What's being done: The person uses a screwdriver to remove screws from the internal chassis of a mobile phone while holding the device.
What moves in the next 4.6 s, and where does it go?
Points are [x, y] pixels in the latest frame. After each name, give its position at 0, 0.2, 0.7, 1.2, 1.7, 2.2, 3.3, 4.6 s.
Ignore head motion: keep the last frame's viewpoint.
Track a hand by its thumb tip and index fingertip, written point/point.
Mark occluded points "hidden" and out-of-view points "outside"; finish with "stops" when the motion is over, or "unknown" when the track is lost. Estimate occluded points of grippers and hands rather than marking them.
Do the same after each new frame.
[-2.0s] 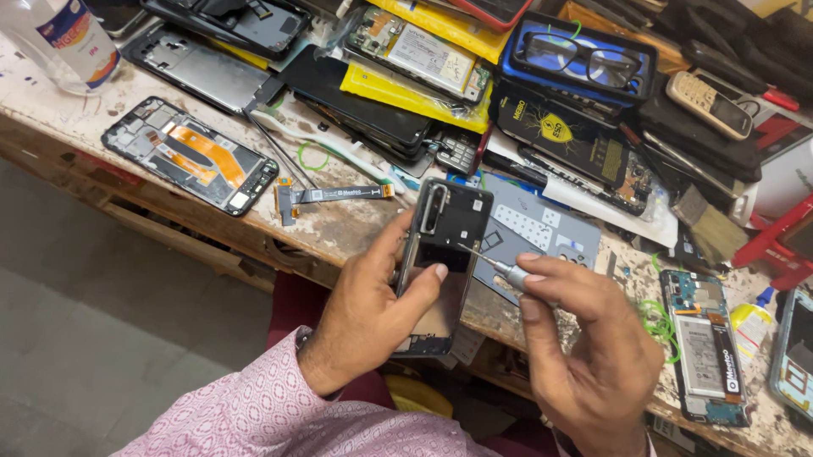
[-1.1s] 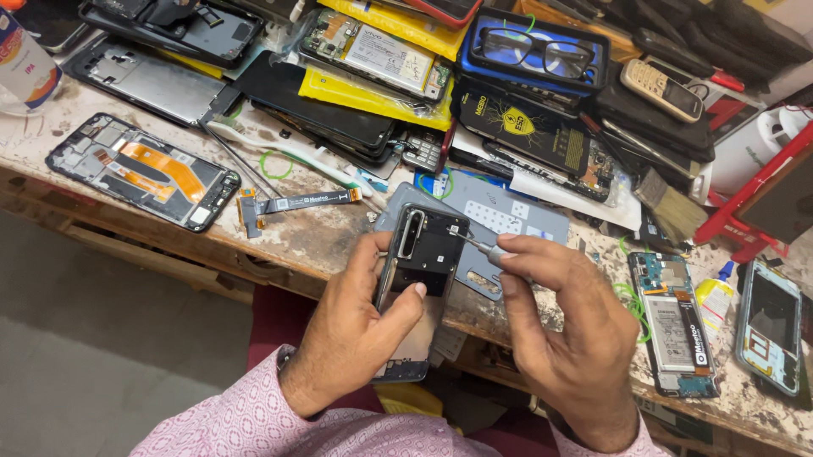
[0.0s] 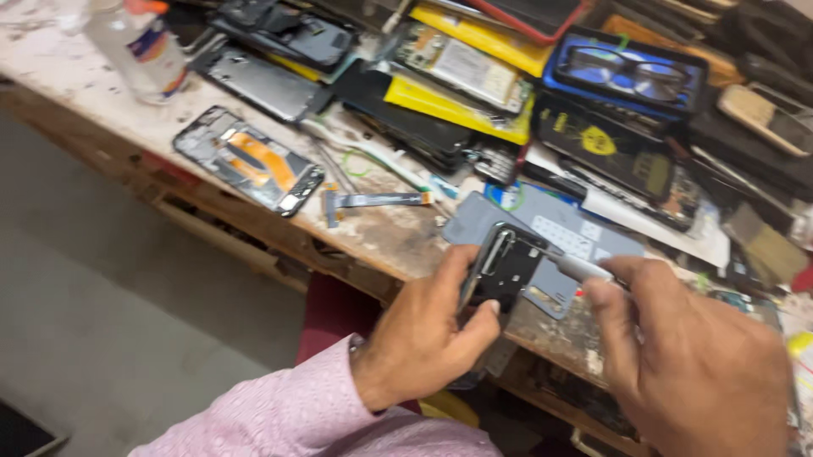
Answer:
opened smartphone with exposed chassis: [489, 300] [489, 301] [491, 298] [490, 303] [484, 297] [488, 304] [437, 239] [441, 251]
silver precision screwdriver: [584, 269] [583, 271] [587, 270] [582, 261] [577, 261] [570, 265] [569, 281] [560, 266]
left hand: [491, 306]/[482, 256] [488, 309]/[477, 255] [490, 311]/[476, 258] [492, 311]/[485, 261] [487, 308]/[473, 253] [489, 315]/[479, 261] [436, 229]/[417, 157] [460, 244]/[472, 228]
right hand: [599, 288]/[621, 270] [598, 281]/[613, 262] [594, 269]/[606, 248] [580, 283]/[606, 258] [578, 270]/[595, 258] [549, 268]/[560, 242] [553, 279]/[572, 258] [547, 269]/[569, 246]

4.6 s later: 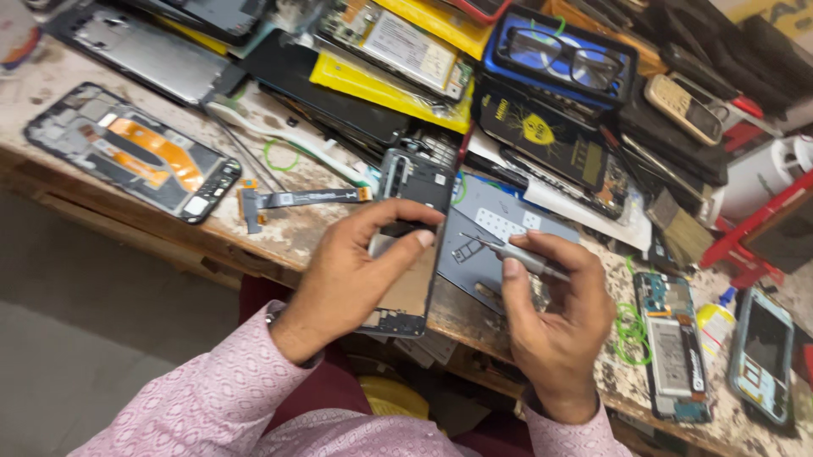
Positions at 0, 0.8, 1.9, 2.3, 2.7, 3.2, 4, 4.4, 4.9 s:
silver precision screwdriver: [523, 259] [508, 265] [511, 250] [487, 243] [486, 237] [473, 227] [477, 231] [474, 230] [454, 221]
left hand: [424, 240]/[436, 222] [428, 242]/[432, 236] [418, 252]/[421, 246] [415, 251]/[420, 246] [411, 252]/[416, 246] [409, 247]/[412, 240] [408, 248]/[410, 240] [408, 248]/[411, 241] [404, 244]/[405, 238]
right hand: [511, 262]/[532, 238] [494, 268]/[519, 242] [492, 253]/[511, 231] [473, 254]/[487, 229] [486, 248]/[509, 229] [478, 253]/[503, 226] [481, 241]/[518, 234] [475, 241]/[509, 230] [468, 253]/[458, 217]

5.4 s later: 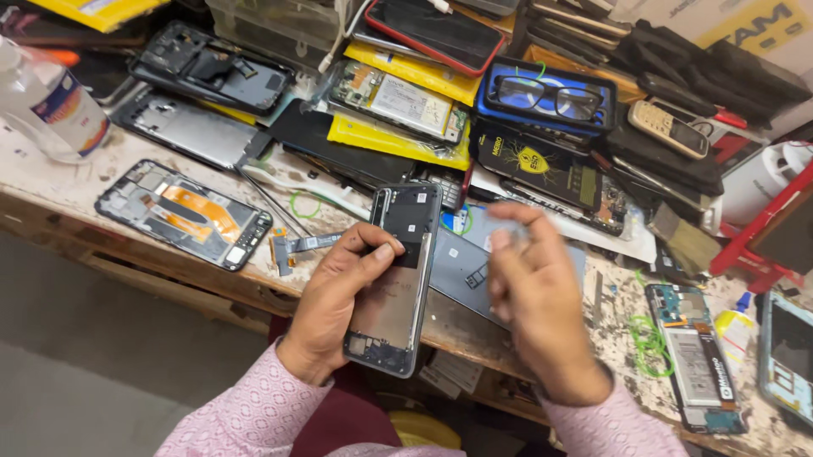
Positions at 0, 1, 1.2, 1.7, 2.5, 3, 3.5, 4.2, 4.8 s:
opened smartphone with exposed chassis: [394, 279] [406, 288] [385, 277] [415, 318] [429, 338] [427, 342] [394, 285] [360, 265] [363, 265]
silver precision screwdriver: [506, 228] [508, 255] [620, 270] [677, 330] [516, 358] [512, 360] [575, 345] [471, 369] [449, 359]
left hand: [385, 254]/[390, 249] [392, 253]/[398, 254] [369, 249]/[378, 253] [410, 299]/[421, 307] [434, 334]/[442, 335] [436, 339]/[445, 330] [392, 271]/[386, 217] [318, 231]/[389, 215] [325, 235]/[391, 217]
right hand: [498, 234]/[489, 220] [492, 252]/[473, 265] [669, 232]/[621, 249] [659, 324]/[715, 313] [502, 365]/[555, 346] [500, 367]/[549, 347] [558, 350]/[617, 350] [465, 380]/[496, 360] [449, 381]/[464, 353]

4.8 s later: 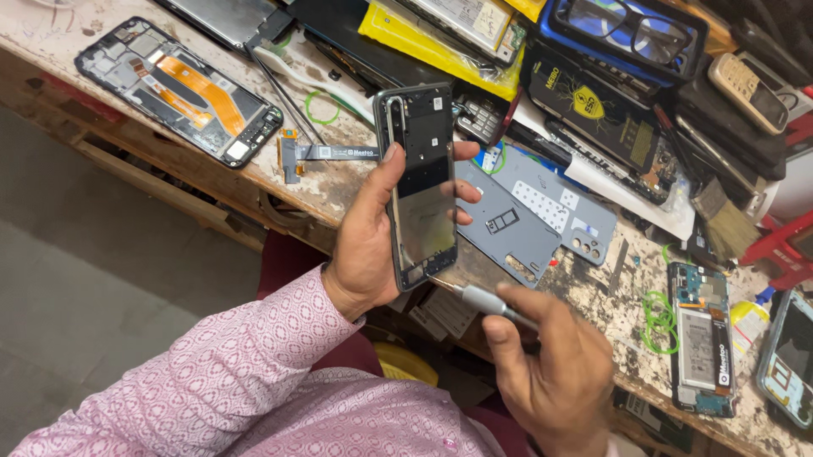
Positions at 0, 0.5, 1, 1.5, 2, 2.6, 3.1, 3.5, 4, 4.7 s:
opened smartphone with exposed chassis: [418, 187] [416, 189] [419, 185] [414, 189] [407, 186] [408, 186] [422, 194] [432, 208] [442, 227] [444, 231]
silver precision screwdriver: [490, 302] [477, 302] [485, 286] [478, 293] [474, 299] [466, 286] [548, 248] [543, 249] [553, 241] [539, 241]
left hand: [384, 144]/[458, 138] [386, 147]/[459, 142] [384, 145]/[455, 141] [378, 147]/[451, 142] [376, 146]/[447, 138] [373, 145]/[447, 137] [380, 143]/[445, 139] [436, 172]/[409, 113] [472, 208]/[482, 184] [469, 205]/[474, 205]
right hand: [486, 325]/[510, 299] [486, 319]/[493, 288] [486, 308]/[485, 269] [487, 310]/[486, 269] [478, 308]/[485, 277] [473, 314]/[476, 284] [538, 251]/[553, 232] [533, 250]/[551, 230] [545, 248]/[577, 225] [527, 251]/[556, 227]

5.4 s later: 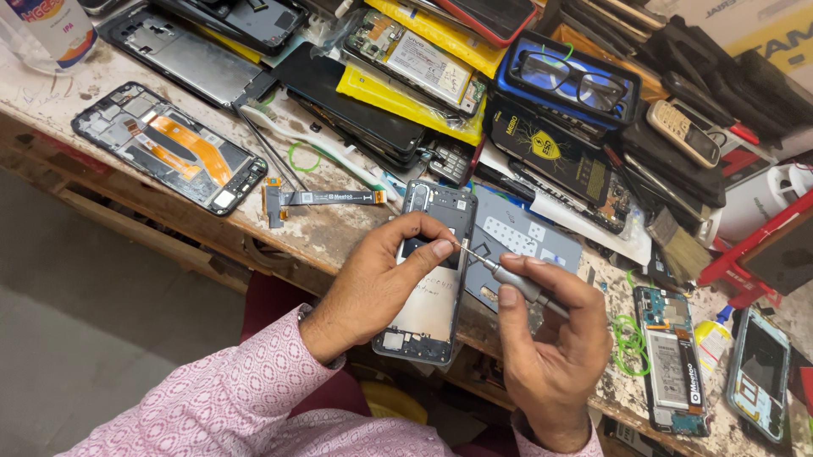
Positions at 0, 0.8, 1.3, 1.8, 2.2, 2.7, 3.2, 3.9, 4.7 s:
opened smartphone with exposed chassis: [426, 273] [432, 286] [432, 286] [429, 285] stops
silver precision screwdriver: [518, 282] [495, 256] [462, 243] [467, 238] [462, 241] [457, 228] [435, 232] [535, 287] [514, 290]
left hand: [447, 246]/[451, 247] [448, 291]/[452, 284] [445, 291]/[449, 278] [446, 289]/[448, 281] [445, 288]/[446, 281] [445, 290]/[447, 282] [446, 284]/[446, 277] [438, 257]/[448, 258] [441, 259]/[450, 258]
right hand: [507, 293]/[534, 268] [483, 266]/[502, 238] [456, 262]/[461, 233] [474, 253]/[502, 239] [467, 251]/[495, 234] [449, 252]/[444, 205] [447, 240]/[446, 204] [527, 294]/[551, 268] [504, 300]/[527, 279]

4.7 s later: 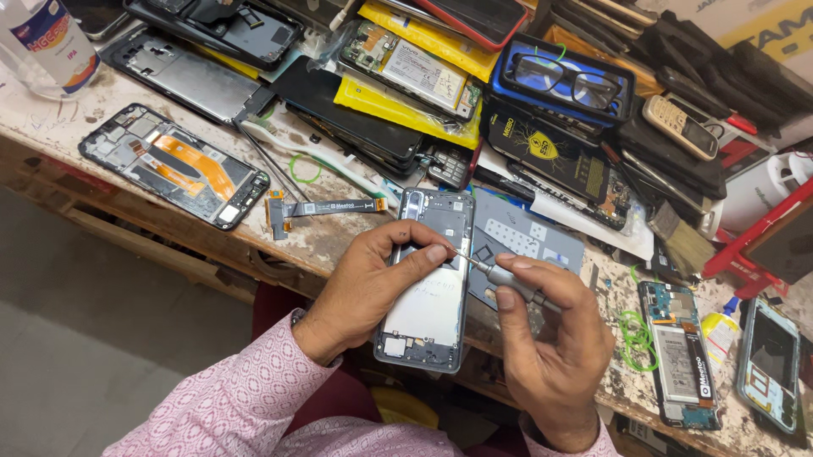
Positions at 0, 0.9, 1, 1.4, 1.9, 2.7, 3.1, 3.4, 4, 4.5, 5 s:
silver precision screwdriver: [511, 279] [510, 283] [509, 284] [509, 284] [508, 286] [558, 254] [543, 247] [532, 240] [515, 228] [522, 222] [526, 222]
left hand: [440, 254]/[449, 253] [439, 250]/[448, 249] [437, 248]/[448, 248] [437, 249]/[450, 250] [436, 250]/[450, 253] [449, 276]/[442, 184] [447, 280]/[435, 180] [447, 281]/[431, 178] [443, 277]/[426, 178] stops
right hand: [502, 289]/[523, 268] [500, 293]/[519, 271] [499, 294]/[518, 271] [500, 294]/[521, 271] [495, 296]/[516, 273] [546, 261]/[570, 236] [530, 257]/[543, 233] [531, 257]/[533, 225] [523, 240]/[519, 217] [520, 238]/[520, 208] [521, 233]/[524, 206]

